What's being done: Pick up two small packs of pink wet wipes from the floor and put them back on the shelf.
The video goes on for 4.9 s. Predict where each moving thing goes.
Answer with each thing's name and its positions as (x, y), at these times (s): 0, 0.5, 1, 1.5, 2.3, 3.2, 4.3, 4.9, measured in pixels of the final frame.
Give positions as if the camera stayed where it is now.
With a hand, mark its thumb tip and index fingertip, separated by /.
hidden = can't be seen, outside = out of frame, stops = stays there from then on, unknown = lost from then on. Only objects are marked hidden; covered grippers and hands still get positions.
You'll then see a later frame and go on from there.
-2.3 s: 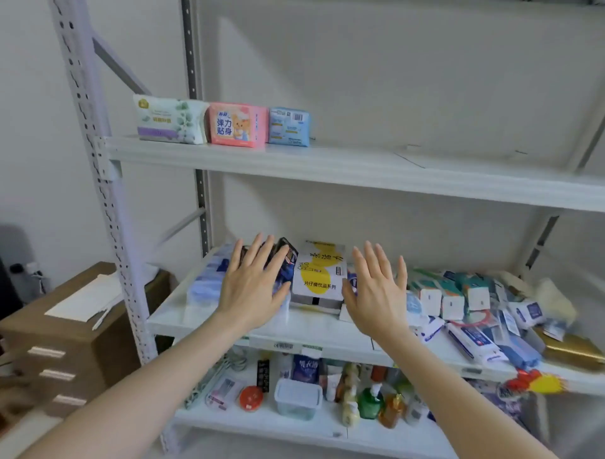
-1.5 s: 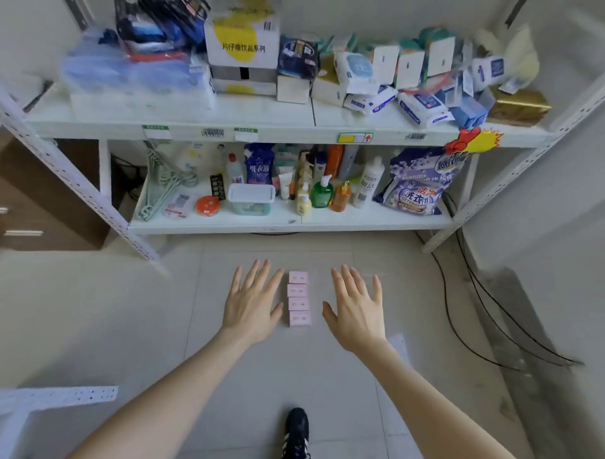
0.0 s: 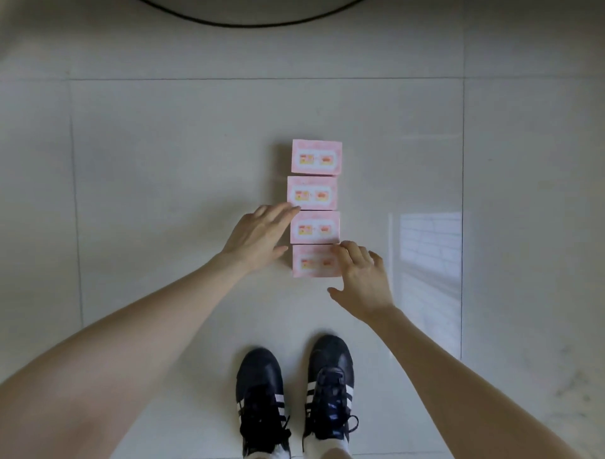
small pink wet wipes pack: (316, 261) (323, 278) (329, 285) (346, 299) hidden hidden hidden hidden
small pink wet wipes pack: (315, 228) (316, 230) (312, 234) (300, 239) hidden hidden hidden hidden
left hand: (286, 243)/(296, 203) (294, 246)/(301, 208) (293, 253)/(292, 222) (277, 266)/(273, 222) unknown
right hand: (331, 290)/(337, 252) (344, 296)/(341, 267) (348, 305)/(345, 273) (367, 330)/(368, 286) unknown

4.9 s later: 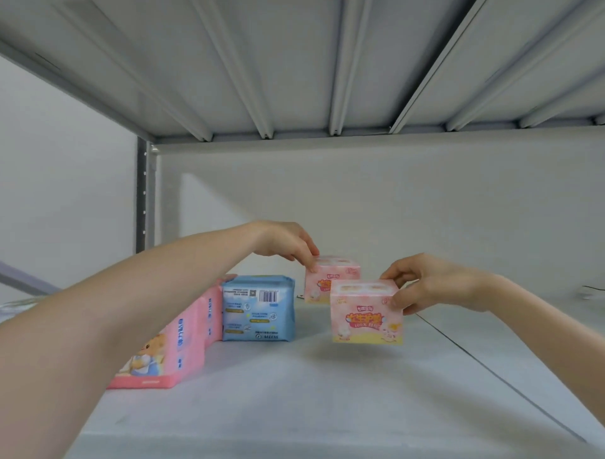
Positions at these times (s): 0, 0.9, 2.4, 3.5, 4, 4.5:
small pink wet wipes pack: (366, 311) (343, 323) (320, 323) stops
small pink wet wipes pack: (331, 278) (312, 307) hidden hidden hidden hidden
left hand: (313, 268)/(316, 257) (318, 292)/(310, 294) (317, 301)/(310, 270) unknown
right hand: (390, 308)/(381, 292) (357, 322)/(353, 295) (336, 313)/(355, 284) unknown

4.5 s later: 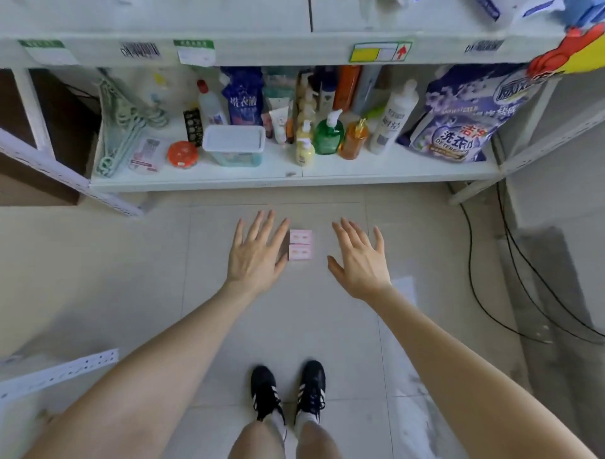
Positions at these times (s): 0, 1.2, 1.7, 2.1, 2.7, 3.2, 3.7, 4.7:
small pink wet wipes pack: (300, 252) (300, 252) (300, 258) (305, 256) (312, 253) (327, 262) (390, 125) hidden
small pink wet wipes pack: (301, 237) (301, 237) (302, 235) (297, 232) (285, 228) (269, 208) hidden hidden
left hand: (285, 253)/(283, 219) (291, 242)/(294, 226) (294, 244)/(296, 229) (290, 243)/(288, 228) (277, 246)/(271, 225) (264, 230)/(246, 194) unknown
right hand: (329, 254)/(338, 221) (309, 266)/(311, 251) (311, 271)/(308, 257) (315, 271)/(313, 257) (322, 269)/(323, 249) (344, 271)/(346, 238) (482, 133)/(443, 40) unknown

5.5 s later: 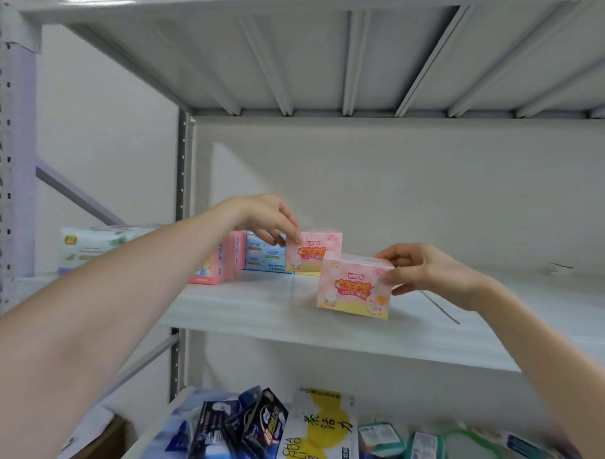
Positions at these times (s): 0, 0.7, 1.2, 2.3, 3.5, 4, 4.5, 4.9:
small pink wet wipes pack: (355, 286) (345, 277) (312, 272) stops
small pink wet wipes pack: (314, 252) (309, 266) (310, 248) hidden hidden hidden hidden hidden
left hand: (301, 242)/(298, 233) (295, 263)/(298, 251) (289, 282)/(303, 270) (290, 276)/(284, 256) (61, 355)/(70, 296) (49, 278)/(50, 231) (88, 273)/(103, 232) (90, 273)/(116, 240)
right hand: (379, 280)/(372, 266) (362, 272)/(358, 261) (323, 273)/(322, 262) (325, 266)/(339, 239) (161, 336)/(186, 284) (112, 255)/(138, 221) (124, 255)/(151, 220) (114, 254)/(145, 225)

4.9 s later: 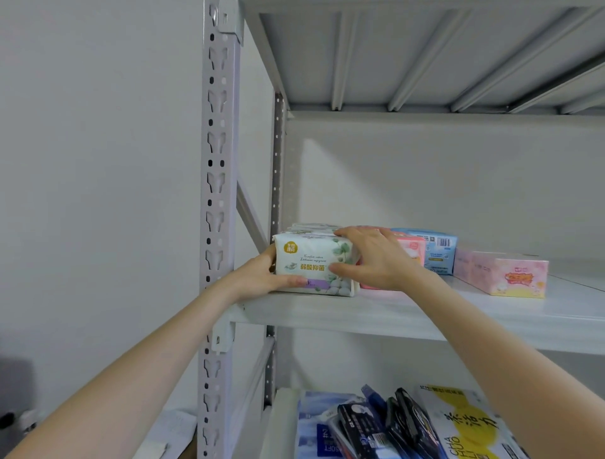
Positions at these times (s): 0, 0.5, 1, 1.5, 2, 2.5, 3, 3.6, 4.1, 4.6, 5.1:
small pink wet wipes pack: (517, 276) (517, 276) (517, 276) (517, 276) (517, 276) (517, 276) (517, 276) (517, 276) (517, 276) (531, 275) (528, 276)
left hand: (308, 284)/(298, 246) (308, 277)/(259, 218) (382, 250)/(350, 185) (383, 251)/(366, 221) (381, 253)/(371, 231) (382, 254)/(371, 230) (409, 255)/(399, 219) (456, 250)/(438, 210) (439, 258)/(426, 227) (447, 255)/(435, 221) (502, 291)/(458, 263)
right hand: (330, 263)/(335, 231) (337, 263)/(348, 228) (419, 256)/(439, 218) (412, 269)/(409, 246) (398, 264)/(392, 248) (398, 265)/(394, 250) (450, 262)/(456, 231) (565, 255)/(546, 227) (536, 281)/(499, 250) (532, 281)/(515, 255) (540, 274)/(505, 251)

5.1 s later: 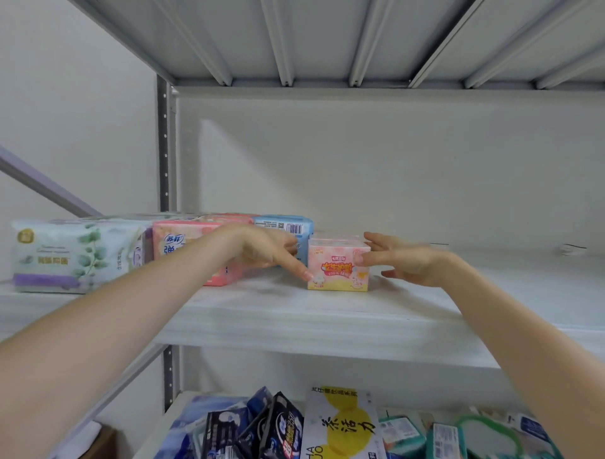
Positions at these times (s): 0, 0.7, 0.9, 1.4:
left hand: (308, 284)/(305, 253) (324, 284)/(332, 264) stops

